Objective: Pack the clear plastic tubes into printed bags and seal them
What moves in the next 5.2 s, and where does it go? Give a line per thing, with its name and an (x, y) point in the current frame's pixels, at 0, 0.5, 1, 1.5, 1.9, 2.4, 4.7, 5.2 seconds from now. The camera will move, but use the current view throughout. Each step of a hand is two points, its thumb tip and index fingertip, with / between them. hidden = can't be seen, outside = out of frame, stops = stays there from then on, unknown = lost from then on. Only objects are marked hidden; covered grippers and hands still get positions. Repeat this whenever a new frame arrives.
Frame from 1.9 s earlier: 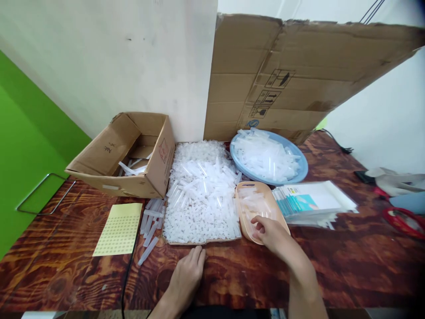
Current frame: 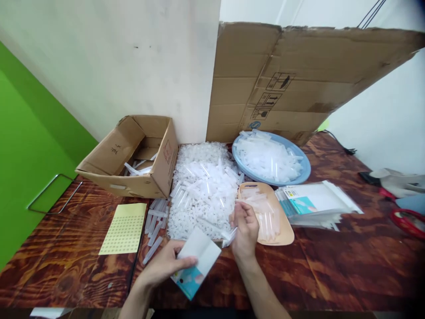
printed white and teal bag: (197, 261) (200, 269) (197, 258) (192, 258) (204, 271) (199, 276) stops
clear plastic tube: (230, 237) (223, 244) (207, 252) (198, 263) (200, 271) (202, 282) hidden hidden
left hand: (197, 257)/(192, 263) (202, 260)/(204, 265) (198, 252)/(197, 255) (196, 249)/(198, 250) (209, 275)/(209, 254) (191, 202)/(192, 197) unknown
right hand: (237, 206)/(236, 206) (235, 207)/(226, 214) (220, 234)/(214, 225) (218, 246)/(204, 251) (218, 215)/(215, 220) (208, 213)/(206, 214) unknown

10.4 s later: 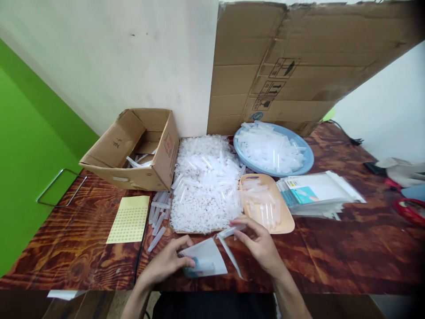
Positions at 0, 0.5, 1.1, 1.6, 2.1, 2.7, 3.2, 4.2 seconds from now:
printed white and teal bag: (205, 259) (212, 248) (221, 234) (225, 264) (228, 253) (198, 221) (206, 209) (210, 221)
clear plastic tube: (230, 231) (218, 243) hidden hidden hidden hidden hidden hidden
left hand: (196, 260)/(192, 255) (204, 248)/(197, 238) (219, 250)/(221, 227) (213, 214)/(217, 218) (136, 135)/(138, 135) (209, 226)/(202, 201) (195, 208)/(194, 204) (199, 242)/(200, 248)
right hand: (236, 228)/(232, 224) (237, 232)/(219, 233) (230, 208)/(223, 207) (216, 221)/(206, 217) (231, 216)/(223, 209) (220, 224)/(208, 207) (219, 207)/(217, 206) (220, 228)/(220, 229)

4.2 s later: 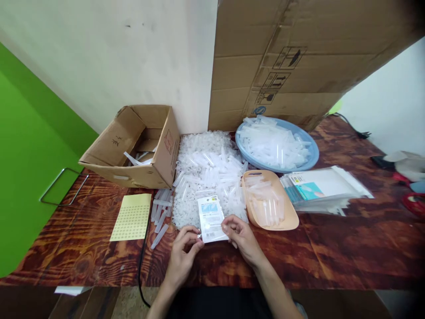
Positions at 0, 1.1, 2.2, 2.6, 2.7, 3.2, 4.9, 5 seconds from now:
printed white and teal bag: (212, 219) (208, 222) (208, 222) (207, 222) (208, 221) (211, 221) outside outside
left hand: (201, 240)/(202, 246) (201, 242)/(201, 247) (202, 243)/(203, 249) (200, 244)/(199, 248) (199, 244)/(197, 244) (204, 238)/(204, 237) (239, 255)/(248, 256) (230, 245)/(238, 245)
right hand: (222, 226)/(223, 227) (223, 232)/(224, 241) (235, 225)/(228, 232) (215, 233)/(214, 239) (216, 234)/(215, 239) (218, 232)/(219, 240) (348, 314)/(310, 267) unknown

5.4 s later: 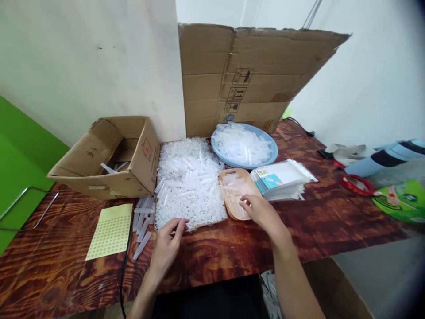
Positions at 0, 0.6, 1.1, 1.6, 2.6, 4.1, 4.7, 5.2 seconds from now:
printed white and teal bag: (284, 175) (283, 174) (198, 202) (182, 237) (177, 241) (190, 257) stops
clear plastic tube: hidden hidden (215, 236) (213, 205) (187, 237) (192, 265) stops
clear plastic tube: hidden hidden hidden hidden hidden (203, 211) (200, 213) (210, 200)
left hand: (185, 221)/(190, 223) (182, 217)/(189, 221) (189, 199)/(200, 206) (174, 232)/(176, 242) (171, 230)/(169, 242) (188, 215)/(191, 213) (189, 213)/(193, 217) (174, 174)/(175, 174)
right hand: (244, 203)/(243, 203) (265, 184)/(272, 174) (212, 227)/(203, 213) (210, 205)/(209, 203) (207, 227)/(197, 229) (194, 211)/(197, 210) (193, 211)/(198, 213) (201, 196)/(204, 198)

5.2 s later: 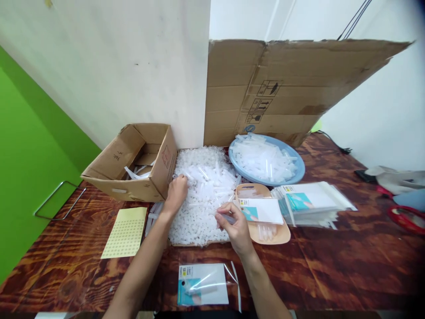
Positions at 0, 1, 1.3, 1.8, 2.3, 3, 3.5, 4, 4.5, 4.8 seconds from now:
printed white and teal bag: (203, 284) (203, 284) (203, 284) (203, 284) (203, 284) (202, 293) (204, 287) (199, 257) (201, 240) (202, 258)
clear plastic tube: (226, 218) (223, 211) (219, 219) (214, 225) (209, 240) (252, 249) (213, 271) hidden hidden hidden
left hand: (189, 183)/(189, 183) (198, 205)/(199, 202) (204, 222)/(206, 218) (203, 232)/(208, 224) (200, 233)/(209, 244) (197, 294)/(195, 284) (194, 264)/(195, 273) (187, 240)/(191, 248) (202, 259)/(210, 246) (199, 249)/(207, 243)
right hand: (217, 213)/(220, 215) (225, 214)/(220, 213) (222, 219)/(217, 220) (220, 221)/(218, 225) (211, 235)/(210, 238) (253, 243)/(252, 233) (222, 256)/(214, 260) (228, 239)/(211, 236) (213, 233)/(208, 230) (203, 232)/(199, 230)

